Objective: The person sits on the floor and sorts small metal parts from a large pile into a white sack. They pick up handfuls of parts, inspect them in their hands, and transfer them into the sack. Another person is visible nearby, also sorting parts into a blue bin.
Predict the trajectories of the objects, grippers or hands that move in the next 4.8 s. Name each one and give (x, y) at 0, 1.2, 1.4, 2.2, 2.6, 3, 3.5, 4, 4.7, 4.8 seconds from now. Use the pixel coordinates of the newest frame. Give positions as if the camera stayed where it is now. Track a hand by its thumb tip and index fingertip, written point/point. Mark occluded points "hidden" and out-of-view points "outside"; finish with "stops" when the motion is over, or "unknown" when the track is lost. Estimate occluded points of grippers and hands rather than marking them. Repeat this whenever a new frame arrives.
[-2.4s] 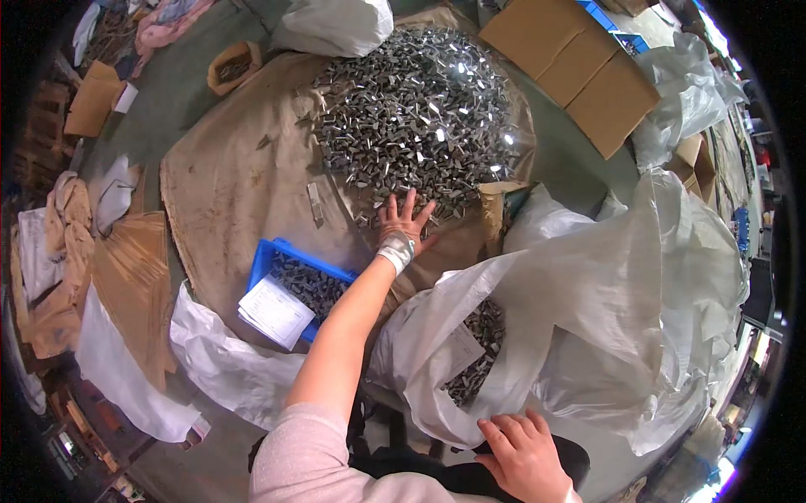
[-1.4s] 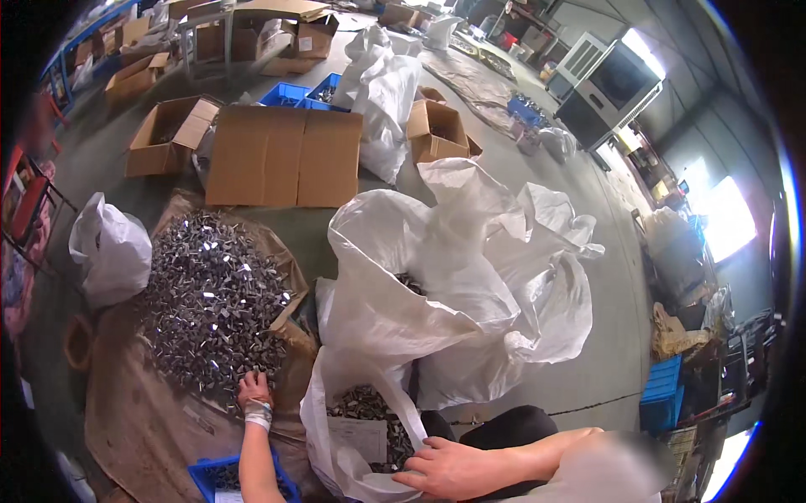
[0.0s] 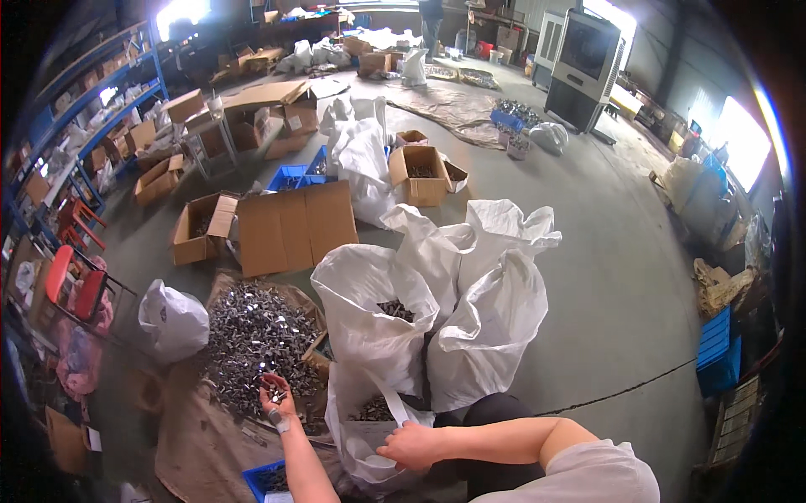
handful of T-shaped metal parts: (273, 391) outside outside outside outside outside outside outside stops
left hand: (259, 386)/(259, 377) (360, 495)/(365, 475) (364, 502)/(370, 481) outside outside outside outside/(380, 502) outside outside outside
right hand: (400, 467)/(392, 453) (390, 479)/(393, 486) (389, 486)/(395, 486) outside outside/(397, 496) (407, 502)/(403, 494) outside outside (422, 500)/(416, 492) (421, 500)/(415, 489)

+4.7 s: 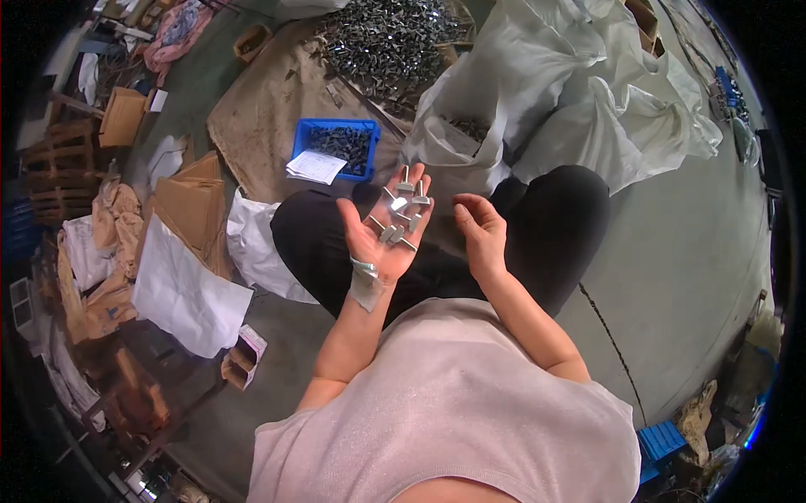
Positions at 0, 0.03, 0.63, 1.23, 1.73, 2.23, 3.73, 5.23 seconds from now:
handful of T-shaped metal parts: (401, 214) (400, 214) (407, 172) (412, 202) (413, 194) hidden hidden hidden
left hand: (332, 198)/(404, 169) (332, 198)/(404, 169) (409, 177)/(382, 146) (391, 213)/(351, 176) (401, 216)/(357, 170) (380, 184)/(350, 155) (407, 88)/(397, 71) (368, 53)/(375, 47)
right hand: (456, 207)/(455, 198) (456, 206)/(458, 195) (434, 153)/(387, 145) (440, 163)/(387, 159) (440, 157)/(396, 150) (457, 81)/(461, 93) (467, 137)/(469, 114) (463, 150)/(465, 132)

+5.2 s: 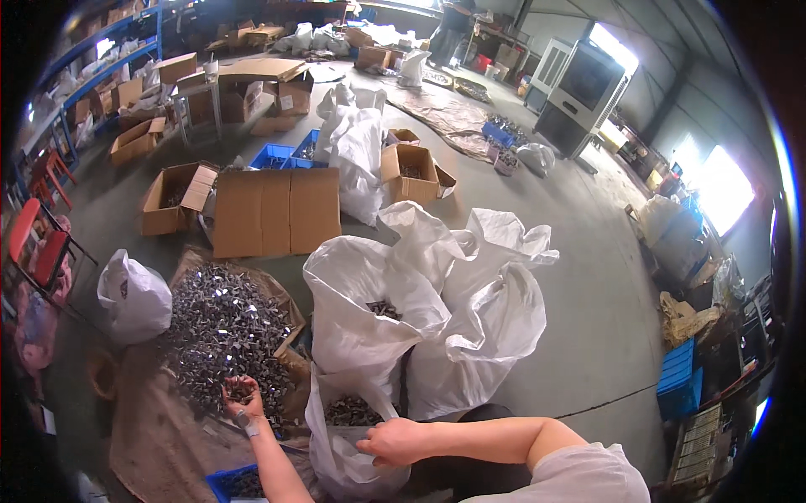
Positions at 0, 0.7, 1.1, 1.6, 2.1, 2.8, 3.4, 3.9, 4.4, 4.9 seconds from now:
handful of T-shaped metal parts: (239, 391) (249, 426) (328, 499) outside outside outside outside stops
left hand: (221, 386)/(223, 377) (226, 422)/(226, 408) outside/(303, 469) outside outside outside outside outside outside outside
right hand: (379, 464)/(367, 447) (358, 462)/(351, 445) (398, 480)/(383, 472) outside outside outside outside outside outside outside

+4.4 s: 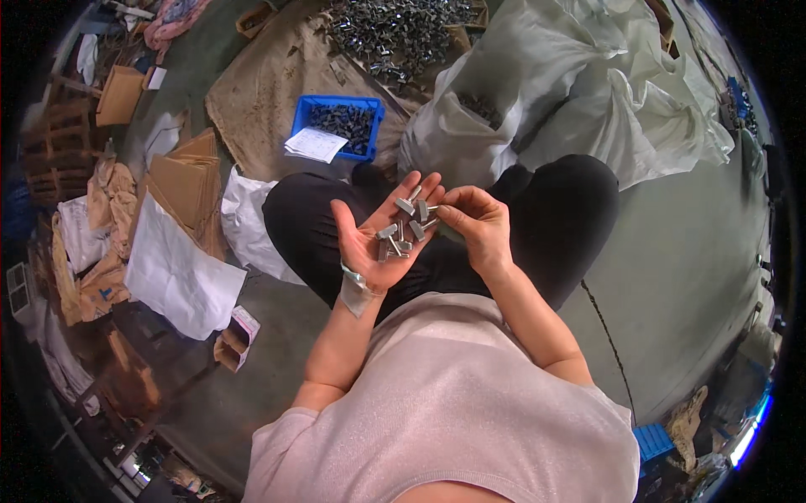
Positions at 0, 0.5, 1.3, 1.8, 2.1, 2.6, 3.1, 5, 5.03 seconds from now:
handful of T-shaped metal parts: (405, 226) (403, 228) (397, 226) (369, 221) (383, 206) (385, 206) (388, 206) (377, 205) (376, 205)
left hand: (325, 198)/(419, 176) (323, 205)/(409, 180) (332, 208)/(405, 183) (313, 208)/(374, 180) (332, 185)/(393, 156) (334, 188)/(400, 156) (310, 190)/(392, 154) (302, 199)/(376, 159) (302, 199)/(376, 159)
right hand: (440, 210)/(443, 201) (426, 221)/(429, 201) (428, 206)/(427, 185) (380, 168)/(376, 147) (382, 228)/(376, 182) (381, 233)/(382, 177) (434, 208)/(435, 190) (414, 194)/(414, 181) (413, 194)/(413, 180)

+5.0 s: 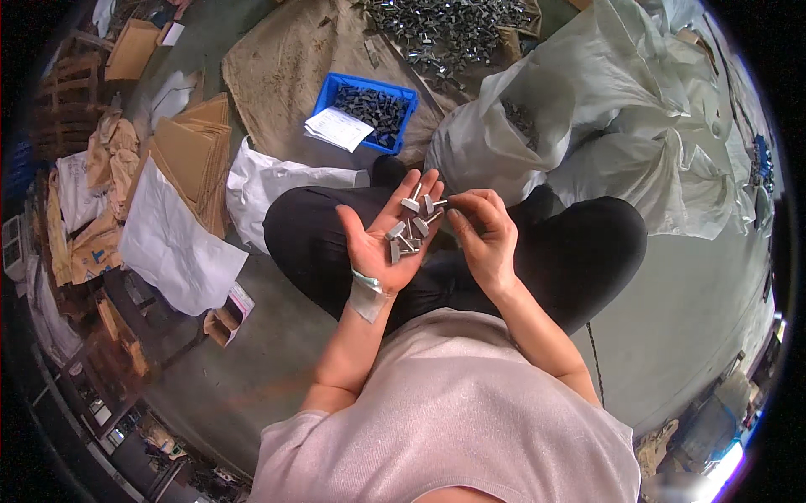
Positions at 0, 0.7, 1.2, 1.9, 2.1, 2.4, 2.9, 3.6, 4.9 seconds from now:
handful of T-shaped metal parts: (412, 224) (417, 226) (418, 223) (415, 226) (426, 218) (443, 205) (470, 186) (476, 208) (470, 202)
right hand: (451, 217)/(455, 202) (439, 248)/(441, 230) (418, 249)/(423, 240) (436, 250)/(436, 242) (451, 237)/(455, 224) (406, 229)/(435, 170) (506, 163)/(451, 144) (524, 166)/(448, 155) (541, 167)/(451, 151)

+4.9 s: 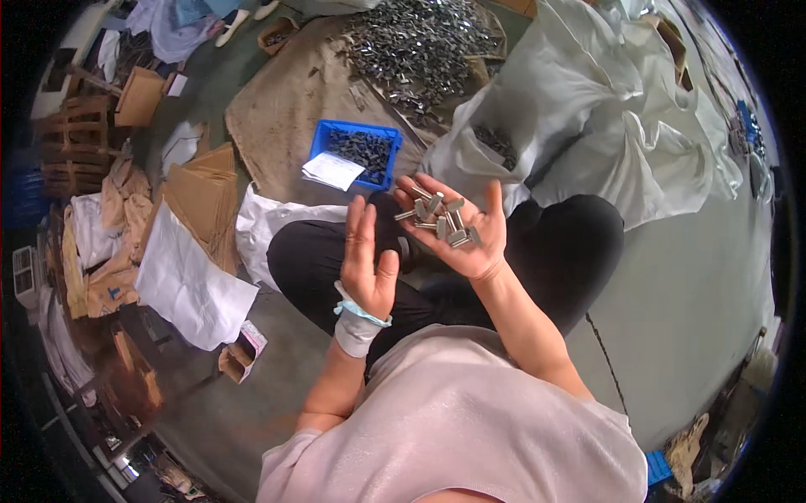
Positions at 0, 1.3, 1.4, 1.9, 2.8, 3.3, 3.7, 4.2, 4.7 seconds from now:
small white woven sack of metal parts: (481, 153) (481, 153) (481, 153) (481, 153) (478, 173) (472, 172) (489, 183) (481, 164) (468, 111)
handful of T-shaped metal parts: (440, 218) (427, 243) (431, 232) (507, 125) hidden hidden hidden hidden hidden
left hand: (396, 251)/(371, 206) (397, 252)/(386, 239) (397, 250)/(385, 235) (425, 187)/(417, 172) (458, 169)/(456, 173) (414, 172)/(413, 173) (434, 177)/(430, 179) (405, 112)/(398, 106) (459, 105)/(453, 77)
right hand: (502, 176)/(416, 174) (474, 192)/(393, 207) (471, 191)/(407, 198) (514, 84)/(488, 106) (542, 153)/(539, 156) (543, 171)/(537, 160) (479, 191)/(473, 181) (490, 193)/(481, 168) (601, 100)/(592, 105)

